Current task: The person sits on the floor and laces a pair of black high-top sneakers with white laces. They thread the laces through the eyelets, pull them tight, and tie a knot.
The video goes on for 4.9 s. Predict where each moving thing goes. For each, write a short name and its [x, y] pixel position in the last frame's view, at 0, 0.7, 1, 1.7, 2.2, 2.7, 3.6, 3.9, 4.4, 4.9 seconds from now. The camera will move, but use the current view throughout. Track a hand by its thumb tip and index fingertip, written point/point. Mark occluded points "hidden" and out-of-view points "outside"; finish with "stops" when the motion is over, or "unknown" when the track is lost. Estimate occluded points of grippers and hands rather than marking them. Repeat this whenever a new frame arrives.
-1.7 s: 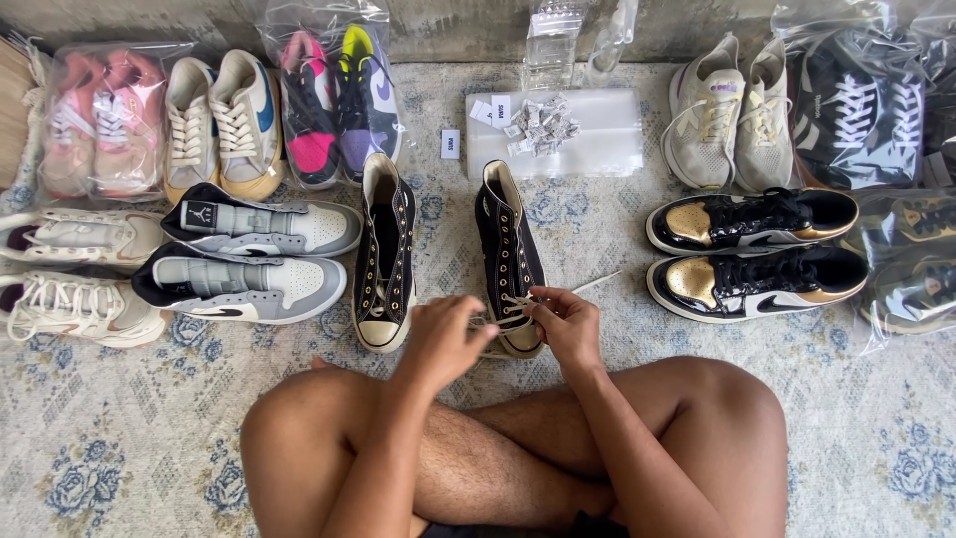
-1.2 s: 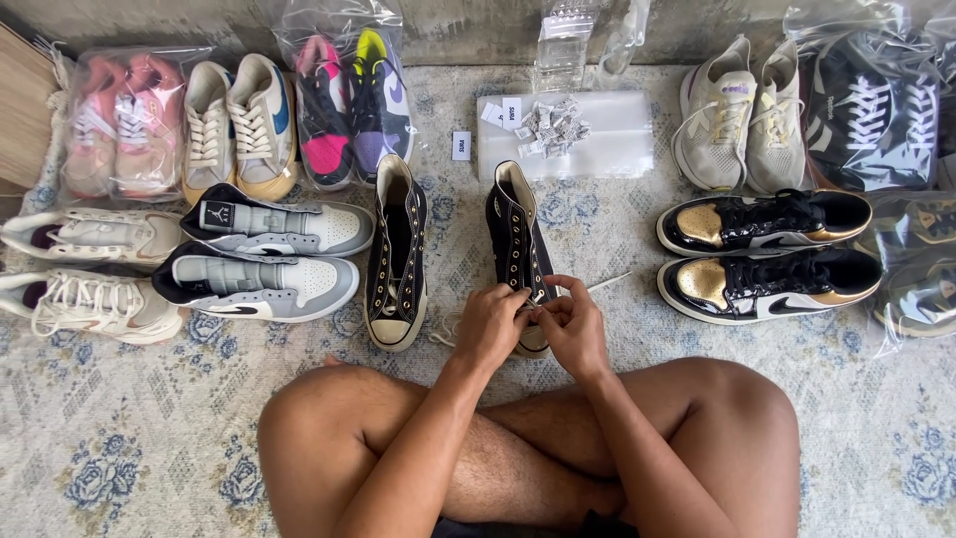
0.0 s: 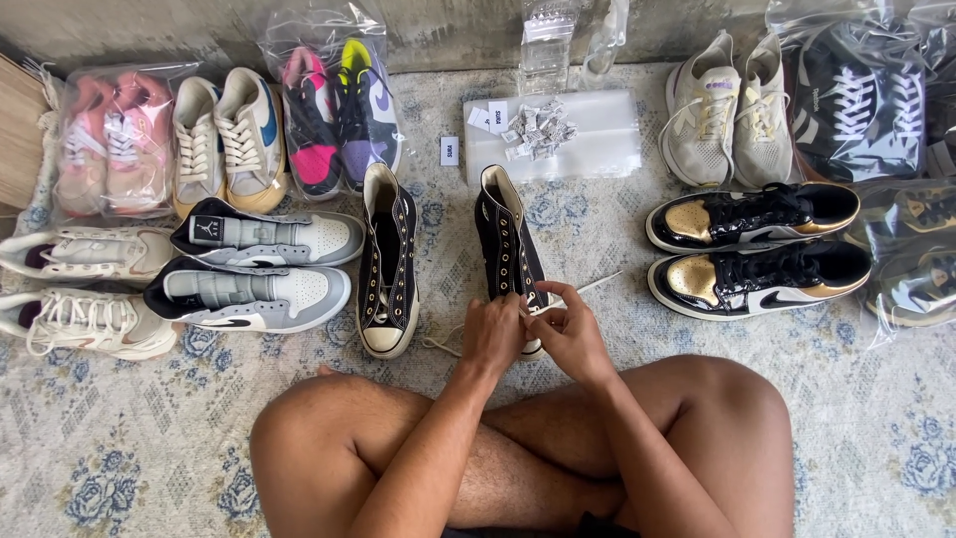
left hand: [523, 310]/[519, 315] [517, 298]/[510, 316] [516, 300]/[509, 317] [517, 299]/[509, 316] [517, 301]/[510, 315] [515, 299]/[508, 313] [531, 304]/[510, 303] [545, 310]/[529, 274] [542, 305]/[511, 299] [531, 290]/[522, 304]
right hand: [532, 321]/[539, 285] [535, 331]/[535, 300] [544, 322]/[529, 306] [539, 336]/[537, 341] [549, 328]/[548, 351] [561, 331]/[561, 354] [567, 321]/[566, 351] [569, 316]/[569, 349] [557, 314]/[557, 349] [548, 319]/[551, 355]

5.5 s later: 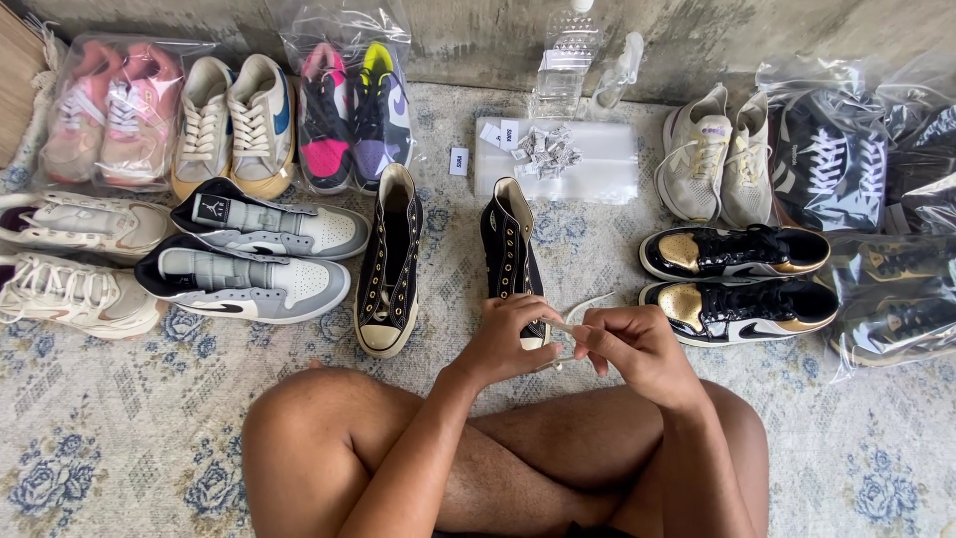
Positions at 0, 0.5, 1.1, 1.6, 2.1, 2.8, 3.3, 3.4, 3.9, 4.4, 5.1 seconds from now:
white shoelace: [556, 324] [557, 325] [553, 322] [556, 319] [559, 327] [560, 340] [519, 285] [516, 281] [510, 280] [494, 304] [497, 307]
left hand: [559, 347]/[558, 326] [528, 336]/[536, 325] [539, 319]/[546, 319] [537, 316]/[541, 317] [561, 340]/[541, 334] [557, 335]/[558, 353] [481, 257]/[487, 271] [466, 250]/[470, 265] [437, 240]/[443, 254] [384, 258]/[402, 292] [420, 240]/[413, 282]
right hand: [582, 332]/[583, 366] [596, 339]/[599, 374] [589, 339]/[593, 372] [597, 342]/[600, 373] [598, 339]/[611, 376] [580, 343]/[583, 372] [603, 329]/[607, 362] [600, 328]/[605, 363] [619, 333]/[619, 364] [597, 331]/[593, 354] [591, 328]/[586, 349]

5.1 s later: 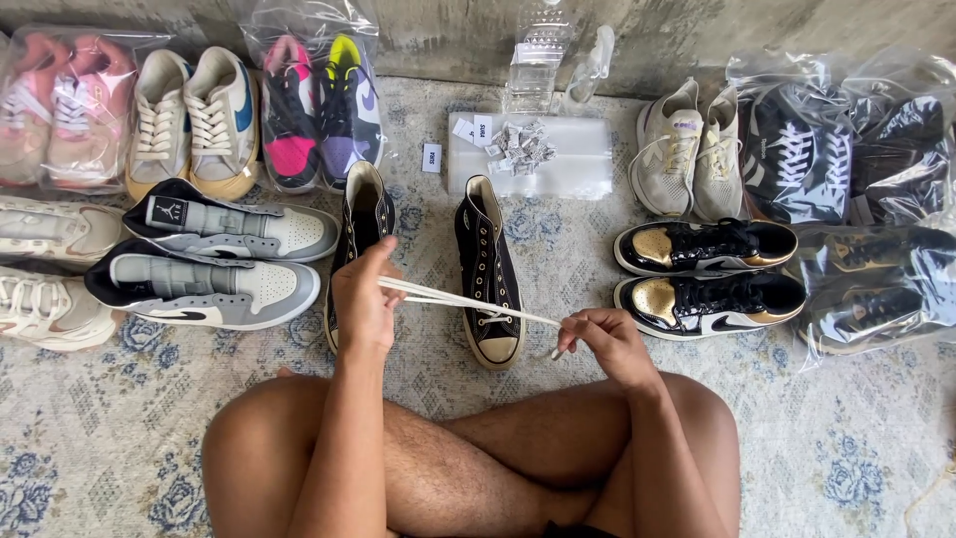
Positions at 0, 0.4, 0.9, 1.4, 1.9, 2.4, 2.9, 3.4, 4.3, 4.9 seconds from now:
white shoelace: [471, 303] [459, 304] [467, 301] [461, 301] [463, 303] [464, 302] [465, 297] [485, 296] [491, 311] [496, 310]
left hand: [389, 237]/[383, 280] [329, 243]/[337, 292] [374, 242]/[370, 278] [312, 241]/[326, 291] [347, 240]/[346, 288] [352, 242]/[353, 283] [380, 249]/[381, 285] [448, 282]/[448, 285] [471, 330]/[455, 316] [476, 329]/[471, 333]
right hand: [567, 322]/[562, 343] [559, 323]/[555, 342] [570, 315]/[566, 332] [557, 318]/[555, 338] [548, 312]/[544, 339] [564, 311]/[548, 319] [608, 286]/[584, 288] [661, 284]/[650, 272] [521, 315]/[524, 297] [518, 304]/[517, 310]

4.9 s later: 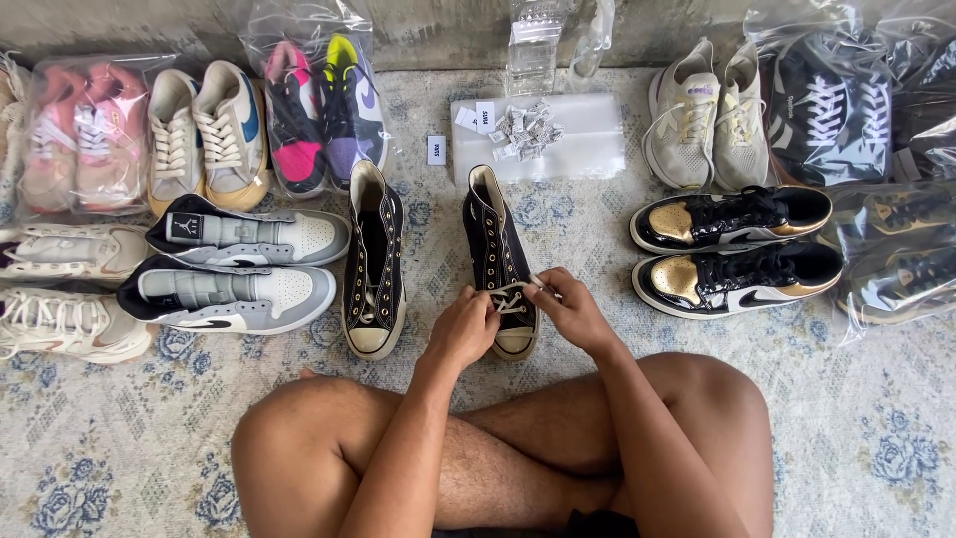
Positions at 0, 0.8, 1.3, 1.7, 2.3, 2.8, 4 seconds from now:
left hand: [491, 315]/[486, 319] [476, 296]/[478, 290] [494, 315]/[496, 308] [494, 315]/[491, 313] [489, 309]/[490, 312] [497, 313]/[494, 311] [500, 316]/[497, 304]
right hand: [530, 289]/[530, 295] [581, 269]/[577, 256] [577, 273]/[573, 259] [537, 301]/[534, 291] [534, 308]/[532, 298] [535, 312]/[532, 301] [534, 310]/[537, 307]

